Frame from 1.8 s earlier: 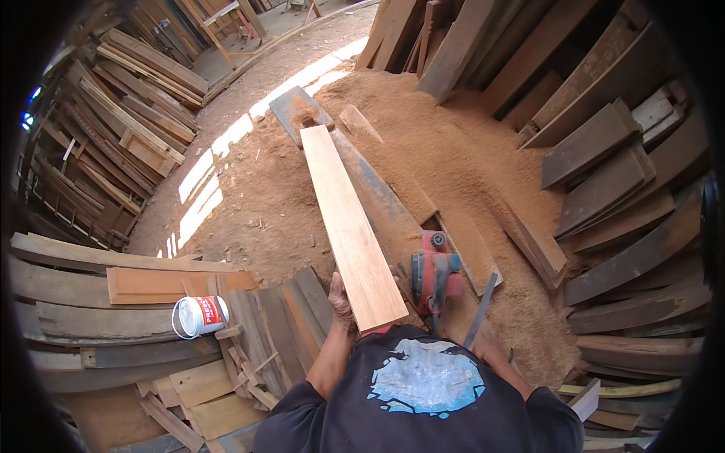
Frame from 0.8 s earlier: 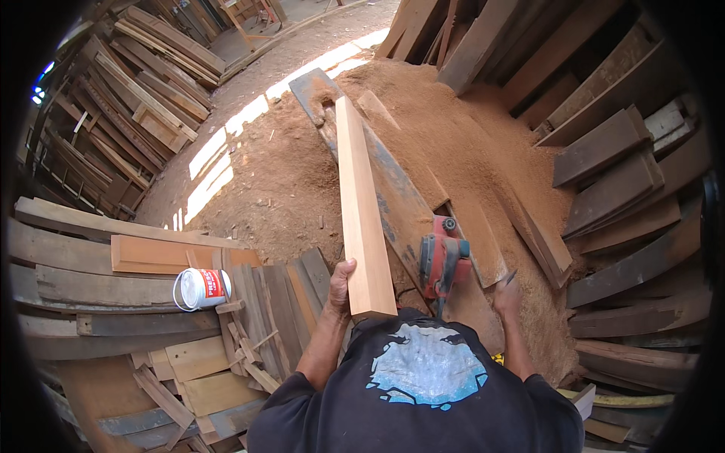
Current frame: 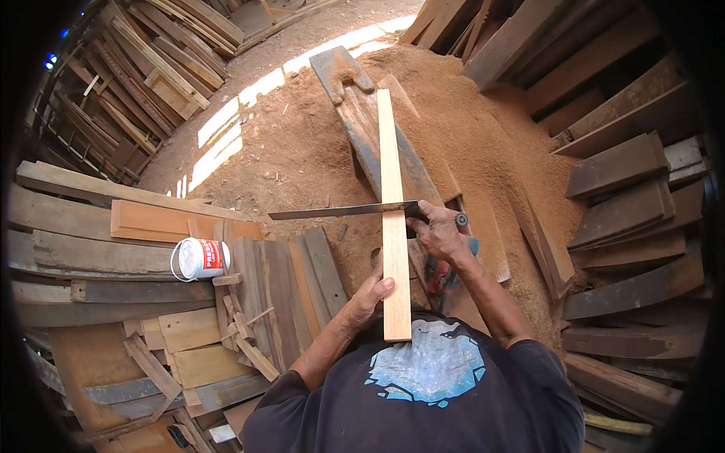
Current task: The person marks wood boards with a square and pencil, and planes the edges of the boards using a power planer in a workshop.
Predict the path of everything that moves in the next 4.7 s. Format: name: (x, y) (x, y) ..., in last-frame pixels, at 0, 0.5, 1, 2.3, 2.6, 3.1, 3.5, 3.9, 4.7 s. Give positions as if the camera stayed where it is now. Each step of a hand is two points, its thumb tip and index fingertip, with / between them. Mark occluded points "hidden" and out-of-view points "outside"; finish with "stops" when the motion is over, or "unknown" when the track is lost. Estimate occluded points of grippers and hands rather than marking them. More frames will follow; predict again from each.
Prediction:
light wooden board: (392, 198) (390, 196) (389, 199) (408, 165) (408, 154) (406, 150) (392, 173) (379, 168) (358, 203)
metal try square: (360, 210) (356, 168) (353, 167) (363, 247) (353, 243) (356, 231) (490, 195) (500, 294) (460, 307)
left hand: (389, 281)/(400, 268) (388, 287)/(395, 262) (374, 291)/(398, 270) (390, 227)/(417, 203) (392, 215)/(421, 193) (386, 222)/(419, 187) (339, 213)/(414, 187) (323, 209)/(401, 175) (350, 294)/(360, 274)
right hand: (409, 221)/(406, 212) (405, 182)/(401, 175) (404, 187)/(402, 180) (448, 245)/(440, 228) (451, 236)/(442, 218) (449, 234)/(448, 214) (513, 211)/(512, 211) (503, 275)/(505, 274) (449, 262)/(461, 251)

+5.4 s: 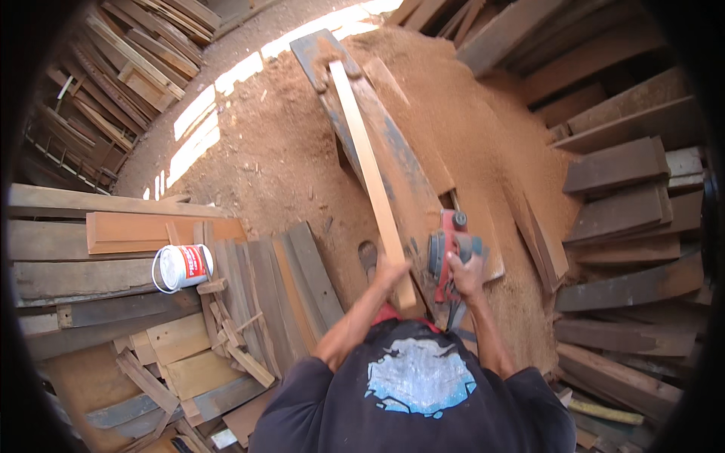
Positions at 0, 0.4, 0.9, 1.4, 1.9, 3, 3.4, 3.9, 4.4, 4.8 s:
light wooden board: (372, 176) (371, 162) (368, 158) (369, 152) (369, 152) (369, 152) (369, 152) (369, 152) (367, 148) (373, 192)
red and teal power planer: (452, 254) (463, 266) (413, 237) (391, 184) (420, 272) (317, 69) (312, 55) (326, 53) (534, 262) (540, 320)
left hand: (407, 261)/(390, 238) (388, 224)/(381, 216) (390, 253)/(399, 248) (391, 251)/(395, 243) (391, 255)/(400, 251) (350, 266)/(346, 261) (345, 271)/(341, 270) (343, 272)/(337, 270) (402, 215)/(374, 201) (385, 277)/(363, 254)
right hand: (449, 254)/(452, 254) (456, 279)/(451, 281) (406, 252)/(411, 248) (377, 170)/(379, 182) (419, 301)/(425, 297) (327, 72)/(332, 86) (317, 44)/(318, 57) (372, 75)/(367, 85) (509, 245)/(499, 252) (520, 285)/(510, 290)

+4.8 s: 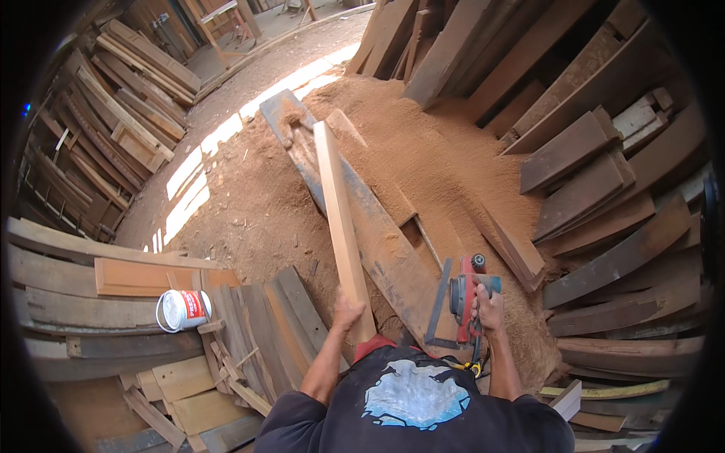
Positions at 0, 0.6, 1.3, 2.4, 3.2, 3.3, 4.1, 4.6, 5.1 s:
light wooden board: (340, 226) (356, 237) (353, 215) (348, 228) (344, 239) (345, 233) (351, 249) (357, 216) (360, 213)
red and teal power planer: (472, 297) (448, 287) (467, 303) (418, 286) (520, 377) (515, 389) (519, 384) hidden hidden
left hand: (360, 300)/(339, 282) (365, 299)/(358, 297) (356, 283)/(346, 286) (371, 323)/(356, 314) (360, 285)/(369, 288) (360, 279)/(370, 282) (378, 305)/(382, 310) (385, 270)/(384, 277) (355, 310)/(355, 316)
right hand: (480, 284)/(474, 292) (461, 274)/(456, 282) (478, 292)/(471, 295) (421, 276)/(421, 285) (528, 373)/(519, 378) (524, 386)/(514, 391) (453, 318)/(459, 315) (413, 284)/(417, 273) (410, 297)/(423, 265)

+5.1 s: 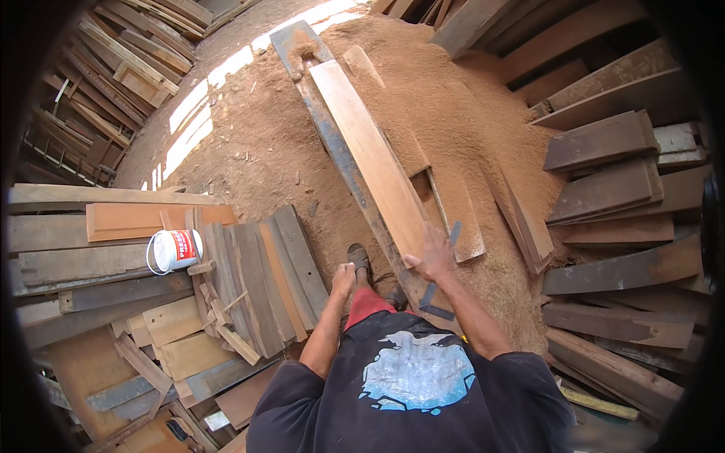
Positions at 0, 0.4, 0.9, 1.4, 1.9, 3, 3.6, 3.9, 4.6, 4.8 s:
light wooden board: (372, 157) (387, 147) (369, 160) (372, 158) (359, 161) (355, 196) (356, 212) (337, 233) (341, 238) (324, 248)
metal try square: (432, 288) (432, 288) (432, 288) (440, 270) (470, 264) (342, 240) (314, 257) (295, 185) (300, 173) (332, 145)
left hand: (352, 261)/(351, 266) (374, 260)/(373, 261) (359, 274)/(356, 275) (413, 271)/(390, 229) (383, 253)/(357, 242) (379, 294)/(390, 277) (378, 320)/(392, 307) (341, 346)/(357, 326) (340, 365)/(352, 332) (307, 356)/(339, 326)
right hand: (412, 257)/(431, 224) (430, 248)/(440, 204) (417, 259)/(433, 228) (432, 314)/(440, 299) (460, 269)/(468, 267) (401, 234)/(400, 226) (382, 234)/(378, 226) (358, 184)/(354, 176) (358, 172)/(355, 163) (373, 171)/(373, 161)

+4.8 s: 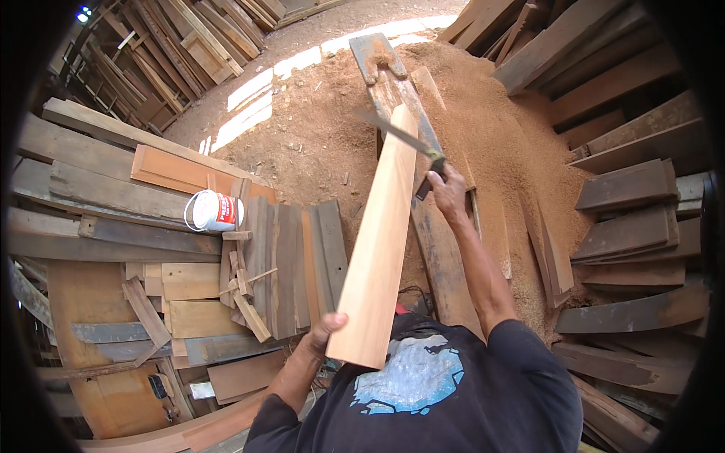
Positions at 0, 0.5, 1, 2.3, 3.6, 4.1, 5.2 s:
light wooden board: (383, 224) (407, 208) (417, 205) (396, 237) (375, 213) (393, 185) (407, 141)
metal try square: (408, 138) (479, 238) (494, 253) (452, 153) (450, 150) (470, 249) (448, 190)
left hand: (344, 319)/(375, 305) (347, 221)/(416, 211) (359, 220)/(423, 206) (358, 312)/(368, 298) (339, 298)/(361, 291) (368, 238)/(379, 232) (417, 181)/(407, 166)
right hand: (431, 175)/(432, 166) (445, 286)/(449, 273) (447, 277)/(454, 258) (470, 197)/(471, 192) (446, 196)/(448, 185) (451, 297)/(456, 287) (495, 407)/(487, 411)

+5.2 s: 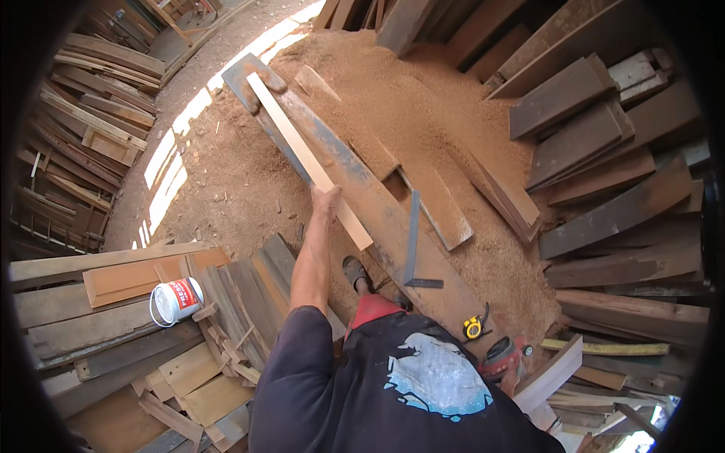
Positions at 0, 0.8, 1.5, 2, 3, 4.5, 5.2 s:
light wooden board: (307, 159) (275, 124) (275, 124) (275, 124) (275, 124) (289, 193) (249, 180)
red and teal power planer: (505, 360) (386, 247) (314, 169) (262, 100) (345, 127) (375, 210) (375, 214)
left hand: (339, 187)/(324, 176) (384, 309)/(376, 296) (394, 303)/(401, 297) (330, 234)/(332, 234) (302, 182)/(292, 186) (288, 219)/(312, 213) (270, 190)/(292, 165)
right hand: (513, 358)/(507, 365) (396, 253)/(396, 262) (301, 164)/(318, 173) (253, 89)/(269, 103) (359, 106)/(356, 118) (367, 202)/(372, 211) (370, 207)/(375, 214)

